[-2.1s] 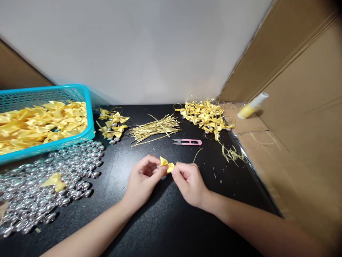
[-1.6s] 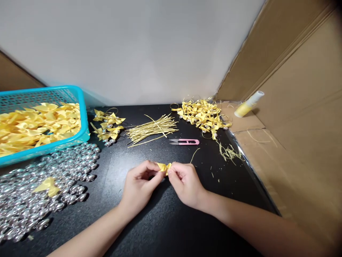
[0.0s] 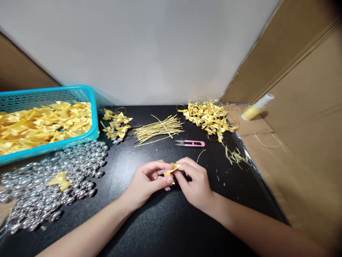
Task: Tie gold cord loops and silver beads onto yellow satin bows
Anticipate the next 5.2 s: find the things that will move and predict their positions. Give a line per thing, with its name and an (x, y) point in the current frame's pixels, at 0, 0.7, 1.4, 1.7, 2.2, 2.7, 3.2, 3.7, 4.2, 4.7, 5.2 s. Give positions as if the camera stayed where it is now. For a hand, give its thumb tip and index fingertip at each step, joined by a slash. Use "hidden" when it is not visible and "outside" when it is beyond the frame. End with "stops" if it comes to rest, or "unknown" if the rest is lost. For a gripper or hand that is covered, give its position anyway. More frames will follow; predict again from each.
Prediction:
yellow satin bow: (172, 171) (171, 171) (165, 166) (167, 165) (168, 166) (168, 166) (169, 167) (169, 167) (171, 171) (172, 171) (172, 168)
left hand: (173, 180)/(173, 169) (171, 176)/(171, 166) (161, 164)/(166, 160) (165, 169)/(167, 160) (166, 172)/(167, 161) (165, 172)/(168, 161) (165, 173)/(167, 162) (167, 172)/(168, 162) (169, 175)/(171, 165) (171, 176)/(171, 167) (172, 173)/(172, 164)
right hand: (176, 170)/(171, 174) (176, 171)/(173, 175) (178, 169)/(174, 171) (178, 170)/(173, 172) (177, 170)/(174, 173) (177, 170)/(174, 174) (177, 171)/(175, 173) (177, 171)/(175, 174) (174, 172)/(174, 176) (174, 171)/(175, 176) (179, 166)/(177, 169)

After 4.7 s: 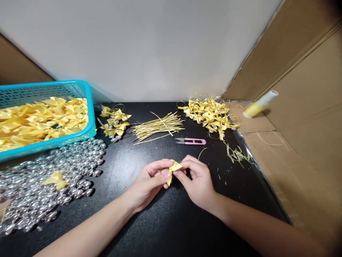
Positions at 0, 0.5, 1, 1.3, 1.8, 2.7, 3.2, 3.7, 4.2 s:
yellow satin bow: (173, 170) (173, 167) (173, 172) (173, 178) (175, 169) (179, 172) (178, 170) (174, 166) (175, 164)
gold cord: hidden hidden hidden hidden (183, 181) (198, 169) (206, 166) (191, 163) (199, 162)
left hand: (171, 175)/(172, 166) (173, 172)/(173, 163) (174, 175)/(175, 162) (175, 177)/(177, 164) (176, 175)/(177, 161) (181, 179)/(184, 166) (180, 176)/(183, 164) (175, 171)/(179, 160) (167, 171)/(173, 156)
right hand: (174, 170)/(175, 175) (180, 165)/(178, 168) (176, 167)/(172, 171) (175, 169)/(174, 173) (177, 169)/(172, 161) (237, 143)/(232, 151) (267, 135)/(259, 130) (209, 150)/(207, 157) (236, 149)/(233, 151)

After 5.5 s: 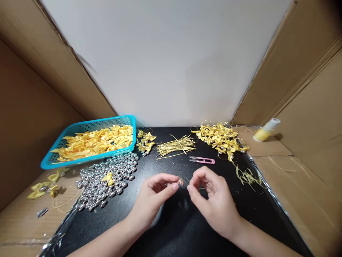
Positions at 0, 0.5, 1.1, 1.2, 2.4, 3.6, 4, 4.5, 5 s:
yellow satin bow: hidden (209, 183) (208, 184) (208, 184) hidden (214, 188) (203, 177) (207, 180) (210, 183)
gold cord: (200, 188) (202, 176) (200, 178) (200, 178) (201, 179) (204, 161) (205, 162) stops
silver bead: (181, 183) hidden hidden hidden hidden (192, 151) (194, 153) (194, 153) (206, 158)
left hand: (181, 185)/(178, 181) (180, 222)/(184, 198) (151, 179)/(152, 179) (145, 174)/(145, 174) (148, 163)/(148, 166) (193, 152)/(189, 148) (195, 156)/(190, 152) (196, 156)/(190, 152) (197, 163)/(191, 156)
right hand: (190, 187)/(192, 191) (203, 164)/(207, 165) (200, 163)/(205, 164) (200, 163)/(205, 165) (195, 163)/(194, 157) (213, 167)/(213, 171) (215, 168)/(215, 175) stops

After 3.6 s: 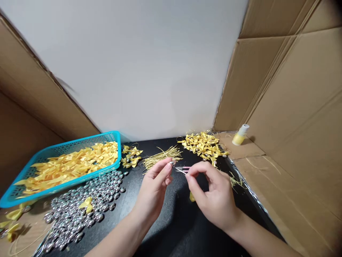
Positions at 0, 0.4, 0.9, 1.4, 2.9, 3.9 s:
yellow satin bow: (192, 196) (182, 188) (185, 190) (188, 192) (178, 197) (177, 187)
gold cord: (182, 171) (183, 172) (184, 172) (185, 171) (172, 184) (170, 171)
silver bead: (173, 163) (174, 165) (174, 165) (183, 168) hidden hidden
left hand: (172, 164)/(171, 160) (174, 168)/(171, 164) (175, 168)/(172, 164) (176, 174)/(171, 168) (166, 165)/(166, 160) (181, 199)/(186, 186)
right hand: (191, 176)/(189, 180) (192, 177)/(191, 183) (193, 177)/(191, 183) (193, 176)/(191, 183) (159, 173)/(159, 174) (163, 160)/(163, 159)

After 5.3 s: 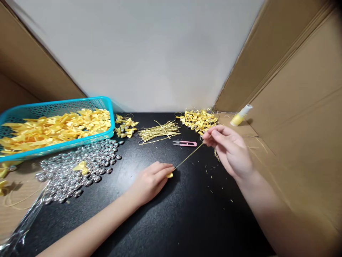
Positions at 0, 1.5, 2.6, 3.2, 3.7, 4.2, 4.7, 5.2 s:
yellow satin bow: (170, 174) (170, 174) (165, 121) (165, 122) (165, 122) (165, 122) (165, 120) (166, 123)
gold cord: (189, 156) (190, 166) (167, 129) (166, 130) (166, 129) (166, 129) (164, 132) (165, 136)
silver bead: hidden (171, 178) hidden hidden hidden hidden (167, 148) (169, 153)
left hand: (169, 175)/(175, 171) (167, 173)/(168, 177) (163, 125)/(158, 126) (161, 127)/(159, 127) (159, 128)/(159, 128) (157, 130)/(159, 130) (156, 134)/(157, 132) (159, 140)/(161, 137)
right hand: (210, 131)/(209, 133) (209, 149)/(207, 151) (174, 126)/(177, 138) (172, 127)/(179, 138) (172, 128)/(179, 138) (173, 127)/(178, 139) (172, 128)/(172, 141) (170, 129)/(170, 140)

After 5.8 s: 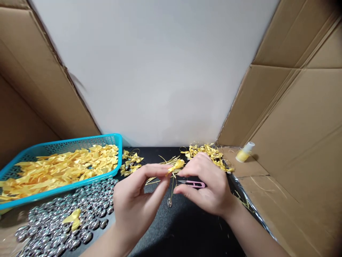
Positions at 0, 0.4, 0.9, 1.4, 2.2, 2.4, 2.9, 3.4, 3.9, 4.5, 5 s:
yellow satin bow: (176, 167) (178, 169) (179, 172) (178, 170) (180, 172) (180, 171) (178, 174) (174, 174) (183, 185) (189, 185) (196, 197)
gold cord: (173, 186) (175, 183) (177, 184) (179, 176) (179, 182) (177, 182) (177, 185) (178, 181) (184, 171) (187, 168) (189, 169)
silver bead: (169, 203) (173, 196) (178, 197) (182, 182) (177, 193) (175, 193) (175, 198) (178, 190) (185, 193) (185, 196) (194, 202)
left hand: (165, 179)/(168, 177) (167, 177)/(169, 177) (169, 178)/(170, 180) (170, 175)/(171, 177) (175, 176)/(178, 179) (174, 174)/(178, 177) (175, 177)/(177, 178) (172, 174)/(173, 176) (179, 184)/(180, 192) (188, 184)/(187, 186) (194, 198)/(199, 193)
right hand: (176, 188)/(179, 178) (175, 185)/(182, 169) (174, 184)/(182, 176) (180, 168)/(178, 166) (177, 165)/(178, 165) (178, 165)/(177, 166) (182, 167)/(183, 173) (176, 170)/(177, 171) (182, 157)/(184, 156) (184, 151)/(188, 150) (184, 151)/(187, 149)

